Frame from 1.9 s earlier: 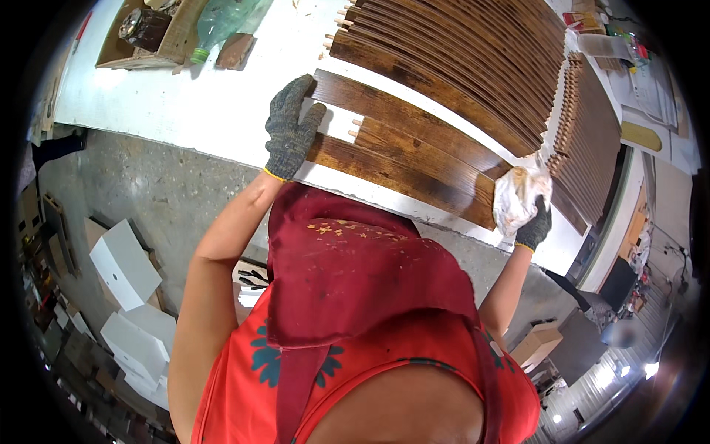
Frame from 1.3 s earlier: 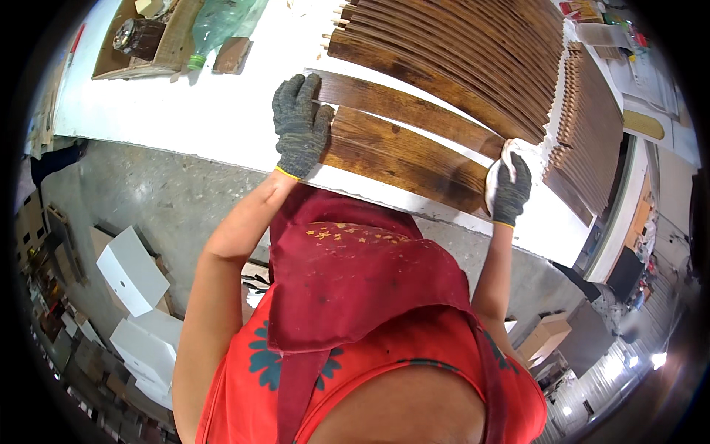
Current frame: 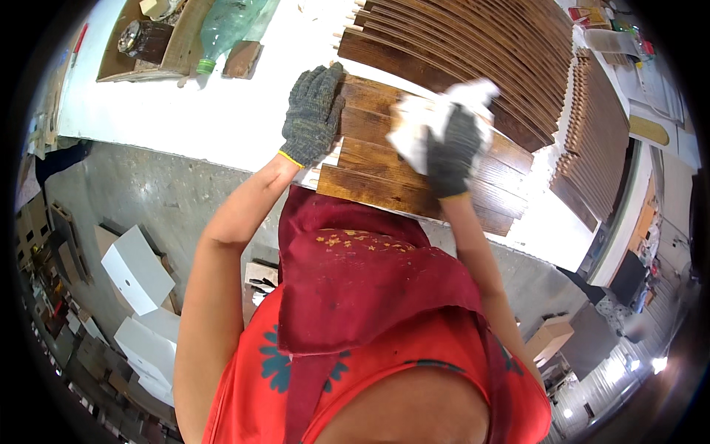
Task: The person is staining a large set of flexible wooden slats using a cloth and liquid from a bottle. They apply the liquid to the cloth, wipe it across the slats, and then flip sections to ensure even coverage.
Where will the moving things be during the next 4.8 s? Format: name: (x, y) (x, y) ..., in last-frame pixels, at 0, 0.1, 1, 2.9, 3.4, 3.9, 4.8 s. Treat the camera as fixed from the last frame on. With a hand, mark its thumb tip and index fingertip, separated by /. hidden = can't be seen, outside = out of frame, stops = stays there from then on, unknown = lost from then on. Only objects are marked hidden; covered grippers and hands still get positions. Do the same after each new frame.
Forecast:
stained white cloth: (435, 125) (381, 94) (429, 132) (522, 162) (483, 163) (497, 168) (467, 176)
clear green plastic bottle: (231, 24) (231, 24) (231, 24) (231, 24) (231, 24) (233, 17) (295, 116)
left hand: (339, 98)/(339, 70) (337, 99)/(335, 68) (327, 100)/(330, 63) (321, 85)/(330, 69) (234, 27)/(172, 30) (241, 61)/(206, 37) (238, 94)/(221, 73)
right hand: (424, 126)/(455, 104) (364, 109)/(380, 75) (432, 128)/(423, 109) (536, 170)/(546, 168) (475, 167)/(503, 153) (492, 169)/(510, 163) (453, 182)/(472, 162)

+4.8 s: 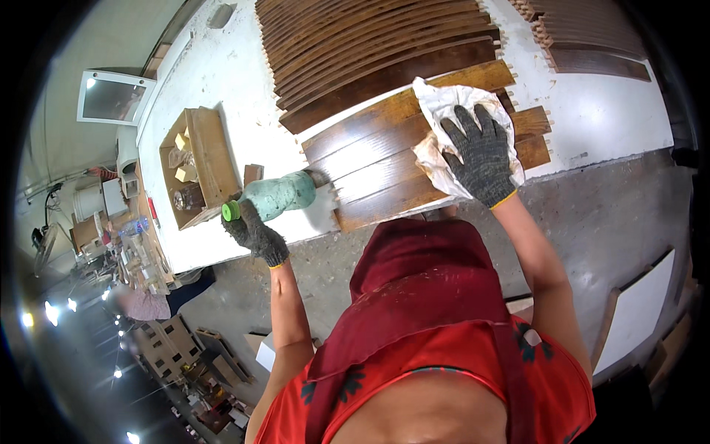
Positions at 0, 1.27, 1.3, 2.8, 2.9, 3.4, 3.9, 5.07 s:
stained white cloth: (457, 135) (394, 153) (393, 152) (383, 146) (383, 144) (383, 143) (383, 133) (452, 111)
clear green plastic bottle: (275, 196) (357, 243) (358, 243) (352, 231) (351, 229) (341, 242) (351, 209) (237, 137)
left hand: (246, 204)/(232, 198) (338, 234)/(368, 228) (338, 233)/(371, 228) (349, 227)/(366, 224) (350, 226)/(367, 222) (334, 244)/(352, 238) (349, 232)/(368, 222) (258, 138)/(230, 130)
right hand: (450, 150)/(447, 120) (385, 171)/(390, 145) (385, 170)/(391, 144) (377, 160)/(380, 140) (376, 159)/(379, 139) (372, 156)/(374, 137) (374, 158)/(375, 140) (442, 109)/(447, 93)

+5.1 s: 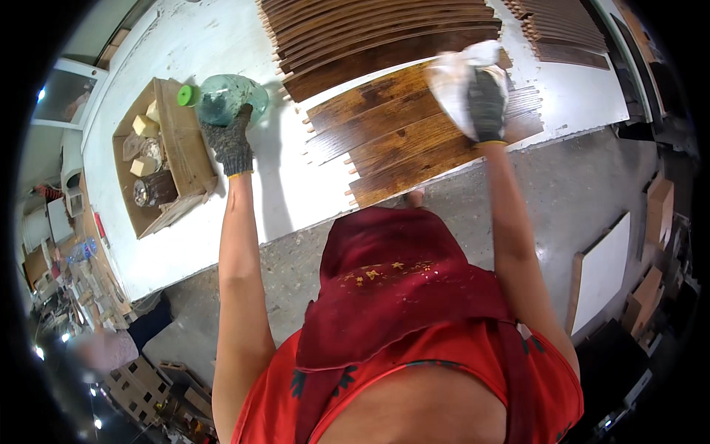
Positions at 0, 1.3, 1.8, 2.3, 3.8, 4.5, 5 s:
stained white cloth: (464, 87) (341, 104) (330, 107) (335, 108) (465, 61) (522, 95) (473, 110)
clear green plastic bottle: (227, 100) (236, 88) stops
left hand: (249, 106)/(211, 99) (320, 142)/(313, 120) (322, 139)/(305, 115) (322, 138)/(309, 114) (307, 135)/(303, 115) (371, 208)/(350, 149) (369, 209)/(338, 149)
right hand: (456, 84)/(459, 71) (330, 118)/(330, 102) (357, 111)/(345, 92) (324, 118)/(321, 102) (444, 49)/(443, 38) (518, 98)/(526, 87) (467, 119)/(474, 103)

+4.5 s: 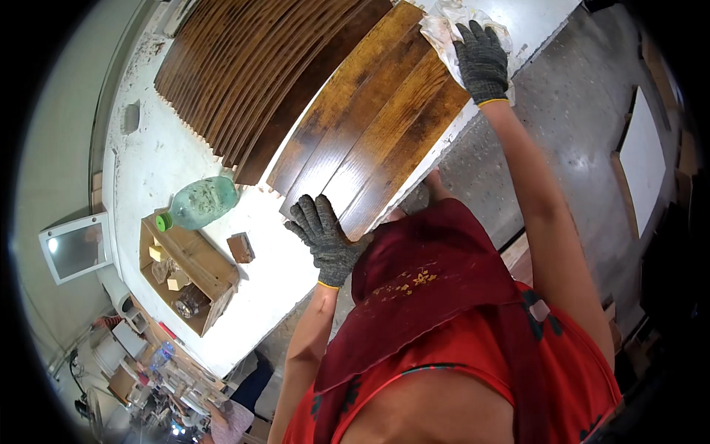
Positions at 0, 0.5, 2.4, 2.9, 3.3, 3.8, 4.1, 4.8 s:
stained white cloth: (460, 39) (412, 94) (390, 67) (350, 136) (330, 188) (466, 36) (477, 67) (340, 189)
brown wooden slat: (413, 151) (413, 151) (413, 151) (413, 151) (413, 151) (405, 142) (400, 162) (415, 149)
left hand: (371, 234)/(320, 198) (370, 235)/(312, 202) (365, 225)/(290, 210) (361, 223)/(290, 212) (354, 223)/(308, 200) (358, 225)/(309, 217) (360, 230)/(308, 240) (335, 219)/(302, 210)
right hand: (458, 45)/(459, 27) (411, 106)/(410, 85) (383, 71)/(380, 55) (354, 128)/(345, 118) (351, 199)/(331, 180) (469, 37)/(470, 20) (483, 42)/(476, 32) (350, 203)/(333, 201)

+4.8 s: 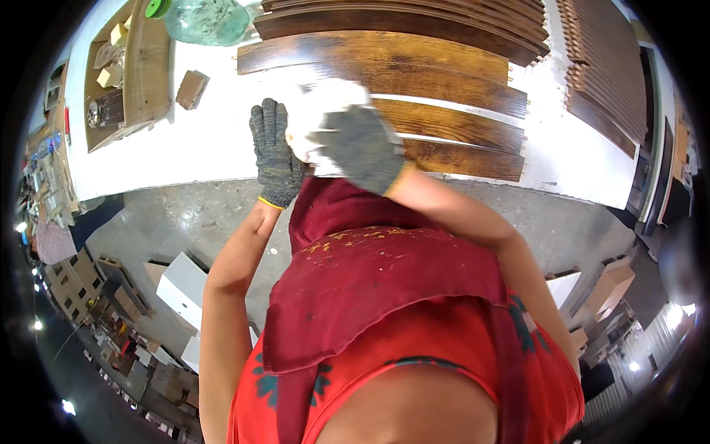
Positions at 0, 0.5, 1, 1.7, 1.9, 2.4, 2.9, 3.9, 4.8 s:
stained white cloth: (331, 122) (519, 138) (513, 105) (489, 110) (365, 98) (433, 101) (469, 102) (498, 90) (500, 93)
brown wooden slat: (419, 157) (393, 151) (398, 156) stops
brown wooden slat: (399, 82) (399, 82) (373, 82) (369, 85) (378, 86) stops
left hand: (297, 139)/(279, 107) (283, 131)/(272, 106) (273, 90)/(253, 74) (275, 79)/(264, 60) (270, 78)/(262, 60) (310, 104)/(293, 70) (306, 103)/(290, 69) (278, 72)/(259, 54) (274, 78)/(262, 59)
right hand: (326, 141)/(315, 126) (532, 130)/(535, 126) (499, 105)/(526, 97) (483, 108)/(497, 98) (370, 113)/(365, 91) (434, 115)/(429, 101) (473, 120)/(471, 109) (508, 71)/(517, 66) (518, 78)/(517, 69)

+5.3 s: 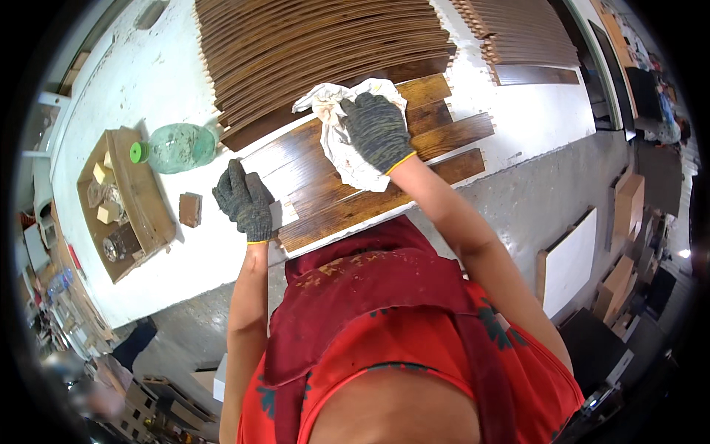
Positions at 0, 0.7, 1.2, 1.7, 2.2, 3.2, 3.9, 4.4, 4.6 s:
stained white cloth: (353, 128) (407, 112) (370, 128) (397, 107) (438, 108) (453, 101) (423, 107) (310, 173) (336, 131)
right hand: (355, 116)/(361, 103) (415, 89)/(421, 85) (374, 111)/(379, 103) (401, 93)/(405, 95) (438, 87)/(443, 90) (452, 91)/(453, 87) (434, 89)/(438, 84) (328, 189)/(316, 169) (344, 154)/(338, 133)

